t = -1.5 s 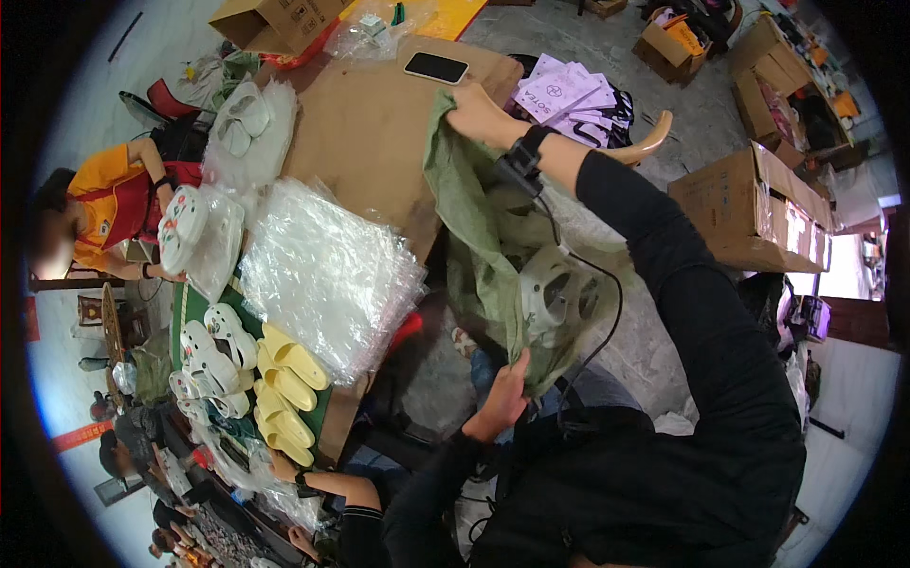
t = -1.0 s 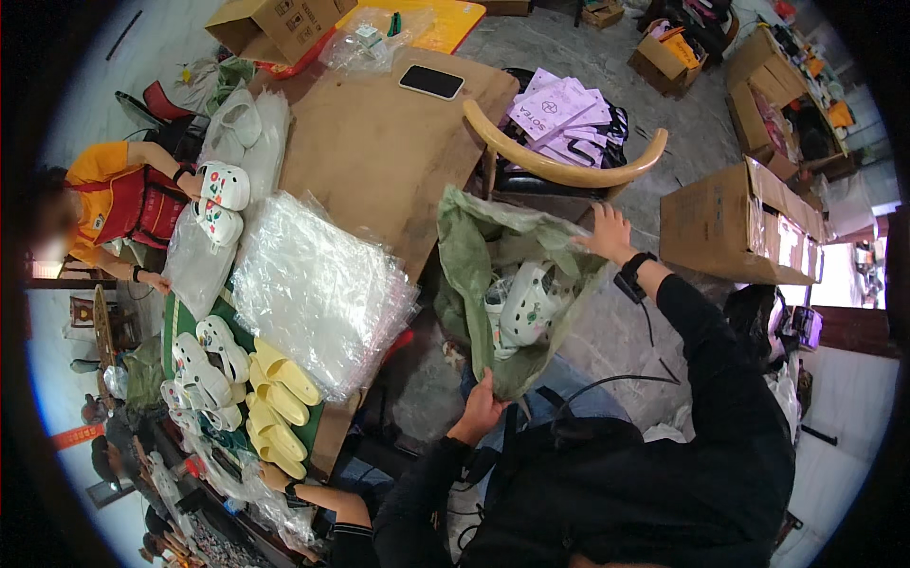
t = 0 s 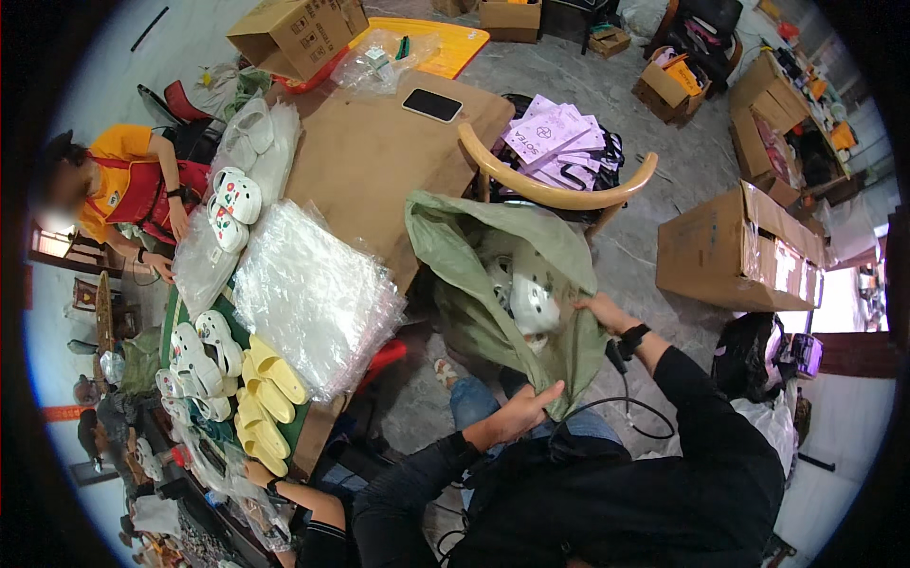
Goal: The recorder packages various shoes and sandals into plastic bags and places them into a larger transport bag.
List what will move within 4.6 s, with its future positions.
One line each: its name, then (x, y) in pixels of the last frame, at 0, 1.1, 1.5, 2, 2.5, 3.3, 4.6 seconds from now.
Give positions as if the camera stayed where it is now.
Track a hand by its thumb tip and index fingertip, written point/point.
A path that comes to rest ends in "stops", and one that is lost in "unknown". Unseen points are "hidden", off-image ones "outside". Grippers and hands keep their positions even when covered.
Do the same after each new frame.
green woven sack: (515, 291) (496, 293) (505, 291) (493, 282) (464, 265) stops
left hand: (559, 386)/(565, 390) (512, 356)/(537, 357) (532, 372)/(551, 389) (531, 360)/(549, 381) (261, 335)/(287, 341) outside (98, 401)/(103, 393)
right hand: (577, 304)/(573, 305) (572, 229)/(580, 215) (518, 252)/(517, 243) (512, 203)/(501, 187) (381, 410)/(356, 397) (287, 542)/(278, 540) (209, 411)/(203, 404)

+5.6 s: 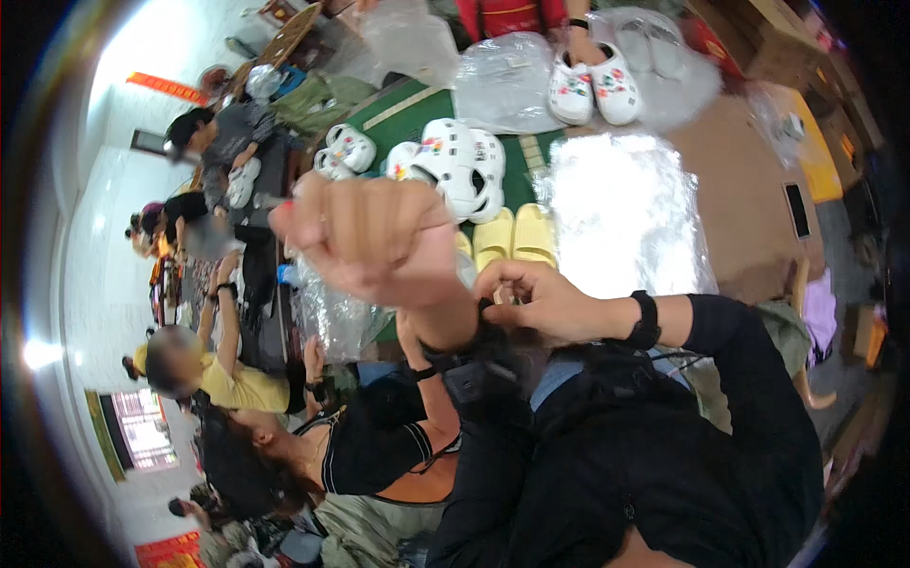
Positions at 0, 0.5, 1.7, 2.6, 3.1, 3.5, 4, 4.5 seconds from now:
left hand: (282, 210)/(312, 246) (594, 248)/(610, 227) (656, 262)/(663, 237) (626, 274)/(616, 268) (655, 259)/(659, 253) (669, 241)/(680, 229) (669, 265)/(678, 252) (530, 294)/(522, 279)
right hand: (489, 322)/(482, 297) (526, 109)/(510, 114) (606, 109)/(590, 121) (635, 65)/(620, 71) (710, 50)/(709, 59) (663, 64)/(661, 76) (630, 133)/(614, 153) (543, 245)/(539, 249)

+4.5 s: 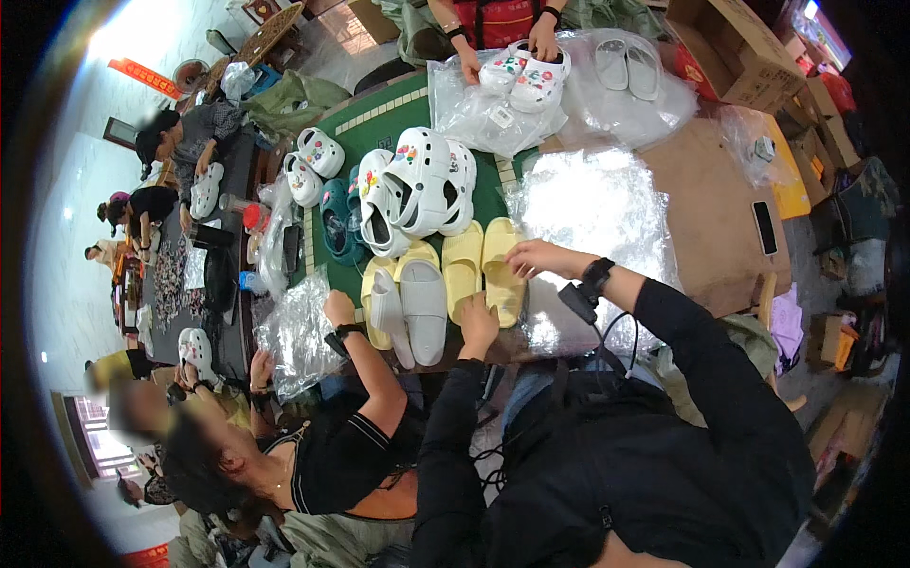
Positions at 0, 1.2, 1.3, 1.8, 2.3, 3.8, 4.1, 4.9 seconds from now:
pair of yellow slides: (482, 270) (492, 265) (511, 260) (585, 249) stops
left hand: (497, 308)/(489, 293) (487, 270)/(483, 257) (514, 273)/(506, 258) (603, 263)/(599, 249) (606, 321)/(611, 294) (551, 239)/(548, 238) (549, 240)/(546, 239) (569, 265)/(565, 264)
right hand: (512, 259)/(508, 263) (599, 266)/(595, 262) (609, 248)/(605, 244) (619, 256)/(619, 239) (547, 368)/(523, 336) (536, 305)/(543, 299) (540, 306)/(541, 300) (535, 319)/(537, 313)

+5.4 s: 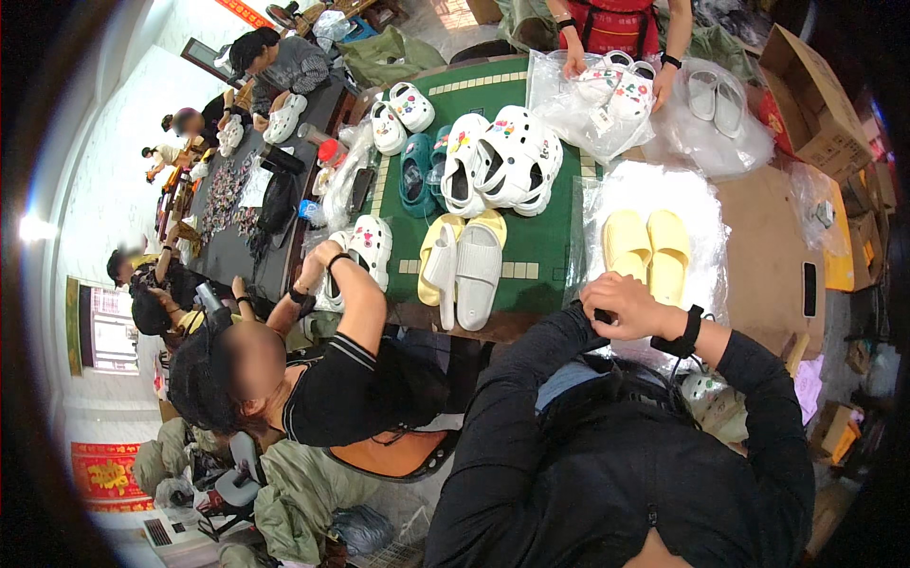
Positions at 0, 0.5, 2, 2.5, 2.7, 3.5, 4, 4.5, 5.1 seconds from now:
left hand: (633, 286)/(631, 285) (633, 282)/(632, 281) (635, 153)/(656, 153) (706, 200)/(705, 190) (632, 118)/(676, 141) (694, 337)/(690, 325) (694, 309)/(691, 304) (681, 318)/(696, 304) (662, 295)/(680, 285)
right hand: (597, 322)/(598, 318) (598, 343)/(602, 326) (594, 303)/(572, 276) (582, 305)/(558, 278) (592, 307)/(557, 290) (568, 435)/(582, 410) (595, 429)/(603, 391) (580, 433)/(591, 402) (622, 304)/(612, 296)

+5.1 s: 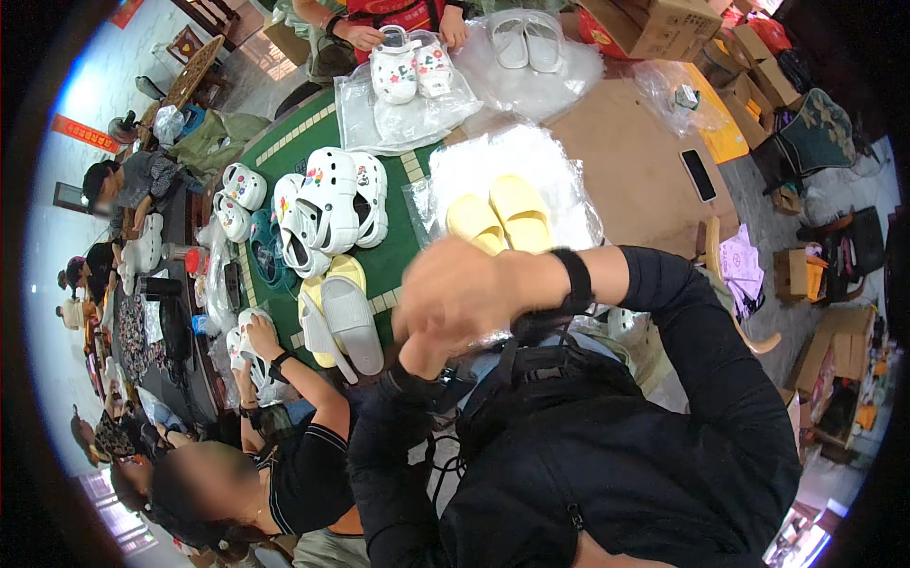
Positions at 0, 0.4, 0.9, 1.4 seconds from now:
left hand: (503, 282)/(520, 261) (504, 249)/(501, 226) (364, 166)/(398, 158) (386, 177)/(408, 175)
right hand: (415, 340)/(413, 329) (443, 211)/(441, 205) (438, 310)/(436, 312) (443, 312)/(424, 313)

